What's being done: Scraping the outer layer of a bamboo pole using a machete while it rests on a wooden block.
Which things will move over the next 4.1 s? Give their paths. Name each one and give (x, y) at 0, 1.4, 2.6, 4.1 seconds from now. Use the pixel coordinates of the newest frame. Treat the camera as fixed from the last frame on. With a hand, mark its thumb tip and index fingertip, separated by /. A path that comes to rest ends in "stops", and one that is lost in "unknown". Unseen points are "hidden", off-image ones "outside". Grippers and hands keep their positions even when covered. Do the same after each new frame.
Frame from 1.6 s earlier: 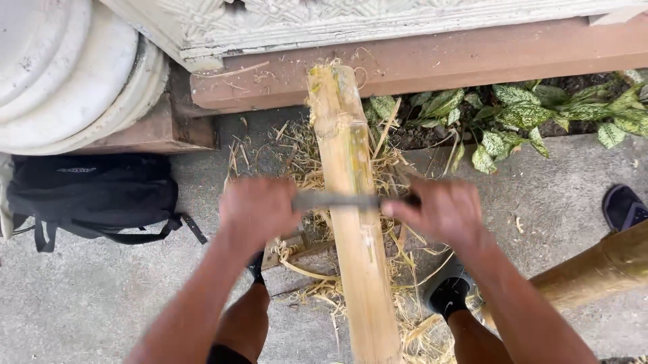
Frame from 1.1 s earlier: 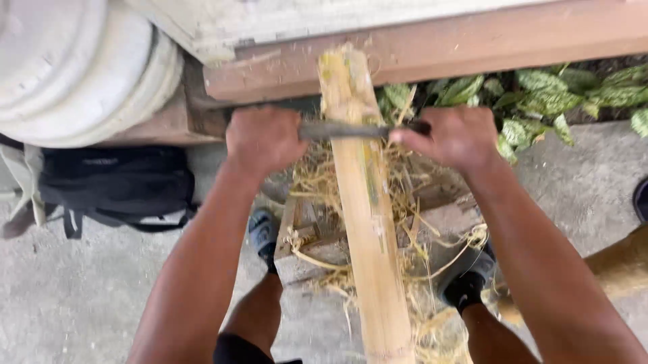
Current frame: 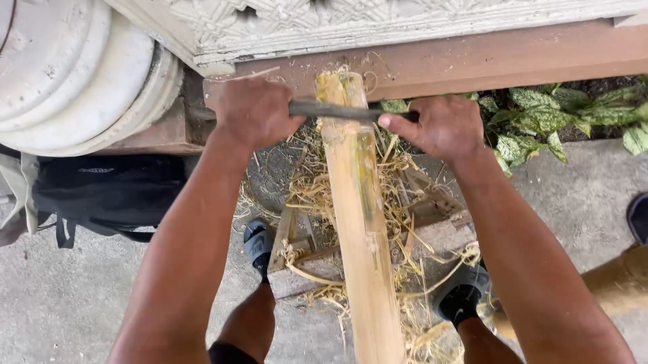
machete: (337, 111) (354, 247) (339, 146) (368, 363)
left hand: (305, 116)/(282, 118) (308, 249)/(293, 251) (295, 151)/(279, 151) (326, 359)/(308, 342)
right hand: (385, 123)/(425, 131) (398, 260)/(428, 257) (391, 169)/(425, 166) outside

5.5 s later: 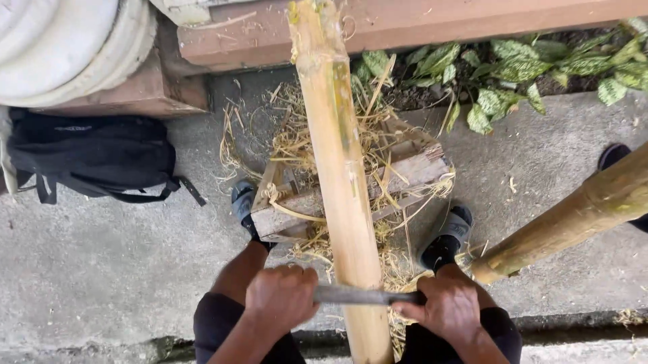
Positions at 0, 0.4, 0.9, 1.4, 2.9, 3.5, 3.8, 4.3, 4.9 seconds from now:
machete: (356, 296) (316, 77) (347, 250) (317, 107) (304, 36) (324, 68) (308, 19) (326, 101) (311, 69)
left hand: (311, 291)/(297, 284) (269, 84)/(259, 90) (316, 247)/(294, 238) (277, 103)/(253, 110) (261, 34)/(245, 44) (272, 64)/(264, 65) (259, 12)/(248, 23) (270, 105)/(269, 105) (268, 72)/(256, 68)
right hand: (395, 300)/(429, 296) (363, 93)/(405, 114) (386, 263)/(410, 267) (358, 121)/(390, 139) (351, 48)/(395, 64) (366, 79)/(398, 83) (351, 35)/(394, 66) (369, 111)/(404, 115) (361, 76)/(409, 81)

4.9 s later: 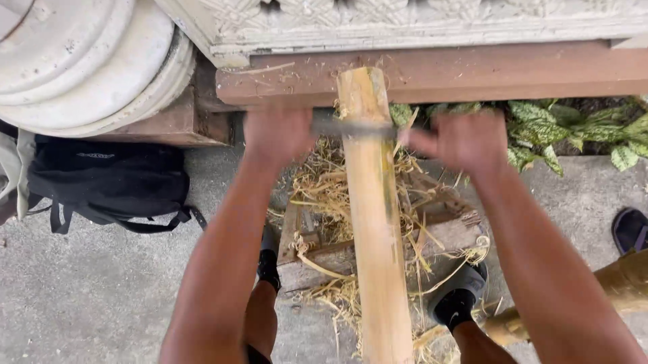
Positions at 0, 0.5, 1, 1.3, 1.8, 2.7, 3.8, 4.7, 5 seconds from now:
machete: (356, 129) (365, 273) outside (358, 177) (371, 303) (372, 262) (354, 145) (361, 120) (367, 167)
left hand: (314, 128)/(301, 123) (314, 270)/(305, 270) (319, 343)/(312, 351) (304, 183)/(302, 178) (321, 292)/(305, 301) (324, 259)/(313, 262) (306, 148)/(296, 143) (310, 115)/(303, 117) (315, 165)/(314, 163)
right hand: (407, 141)/(450, 148) (410, 289)/(446, 289) outside (403, 192)/(432, 181) (419, 316)/(453, 317) (417, 285)/(441, 267) (406, 130)/(449, 134) (405, 134)/(440, 147) (413, 183)/(440, 179)

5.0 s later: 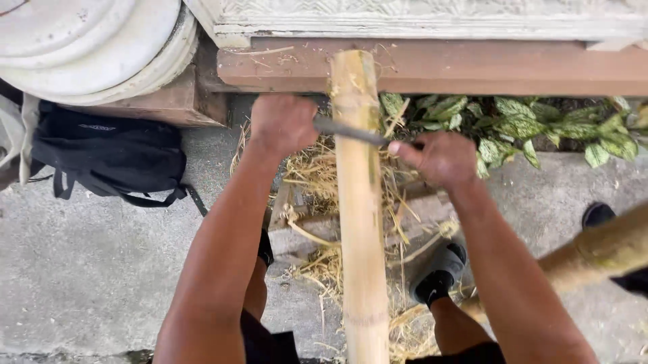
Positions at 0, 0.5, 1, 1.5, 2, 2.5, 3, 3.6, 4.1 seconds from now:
machete: (353, 132) (368, 320) (350, 129) (357, 181) (351, 90) (361, 236) (361, 183) (361, 236) (471, 214)
left hand: (305, 128)/(304, 127) (324, 308)/(316, 310) (303, 124)/(296, 129) (314, 172)/(299, 182) (302, 86)/(294, 88) (312, 228)/(305, 233) (316, 177)/(305, 183) (323, 231)/(309, 235) (367, 306)/(331, 273)
right hand: (394, 147)/(422, 147) (407, 339)/(429, 339) (391, 139)/(417, 146) (395, 196)/(418, 193) (396, 105)/(434, 115) (399, 247)/(435, 258) (401, 193)/(432, 192) (402, 255)/(426, 242) (471, 281)/(453, 297)

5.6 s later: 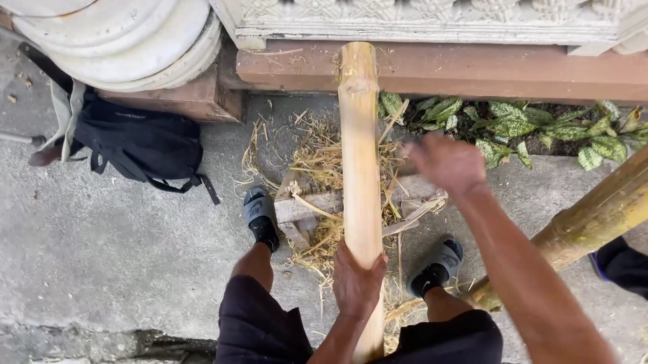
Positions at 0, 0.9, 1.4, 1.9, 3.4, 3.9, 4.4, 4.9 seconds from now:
machete: hidden (368, 106) (324, 175) (337, 164) (345, 166) (340, 248) (357, 265) (353, 259)
left hand: (387, 257)/(338, 239) (386, 257)/(339, 238) (379, 254)/(352, 239) (378, 257)/(346, 233) (382, 277)/(347, 250) (388, 285)/(347, 254) (321, 265)/(323, 233) (321, 264)/(304, 251)
right hand: (397, 158)/(427, 166) (400, 144)/(426, 164) (373, 184)/(403, 179) (381, 196)/(407, 178) (383, 208)/(397, 210) (383, 285)/(406, 289) (390, 281)/(415, 280) (383, 276)/(418, 277)

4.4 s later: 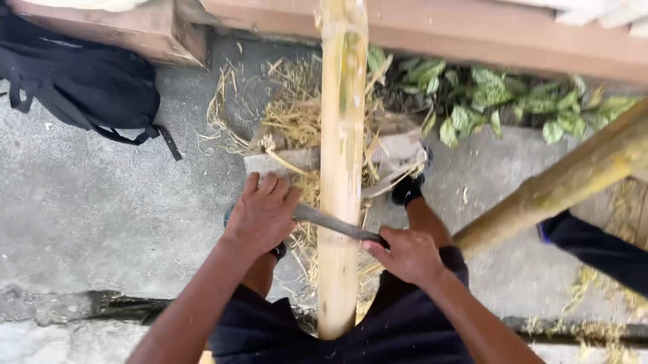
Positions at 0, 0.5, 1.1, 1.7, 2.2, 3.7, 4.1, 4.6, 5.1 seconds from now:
machete: (332, 223) (328, 218) (329, 198) (329, 154) (328, 63) (336, 109) (331, 41) (338, 182) (330, 35)
left hand: (294, 223)/(298, 189) (294, 222)/(276, 208) (293, 202)/(277, 192) (299, 142)/(275, 148) (292, 65)/(279, 63) (296, 98)/(279, 112) (287, 45)/(279, 41) (304, 176)/(286, 181) (290, 34)/(278, 36)
right hand: (365, 240)/(389, 240) (358, 235)/(392, 237) (361, 209)/(395, 204) (364, 159)/(391, 163) (367, 75)/(401, 69) (370, 119)/(408, 128) (363, 55)/(401, 60) (369, 193)/(407, 201) (369, 39)/(411, 39)

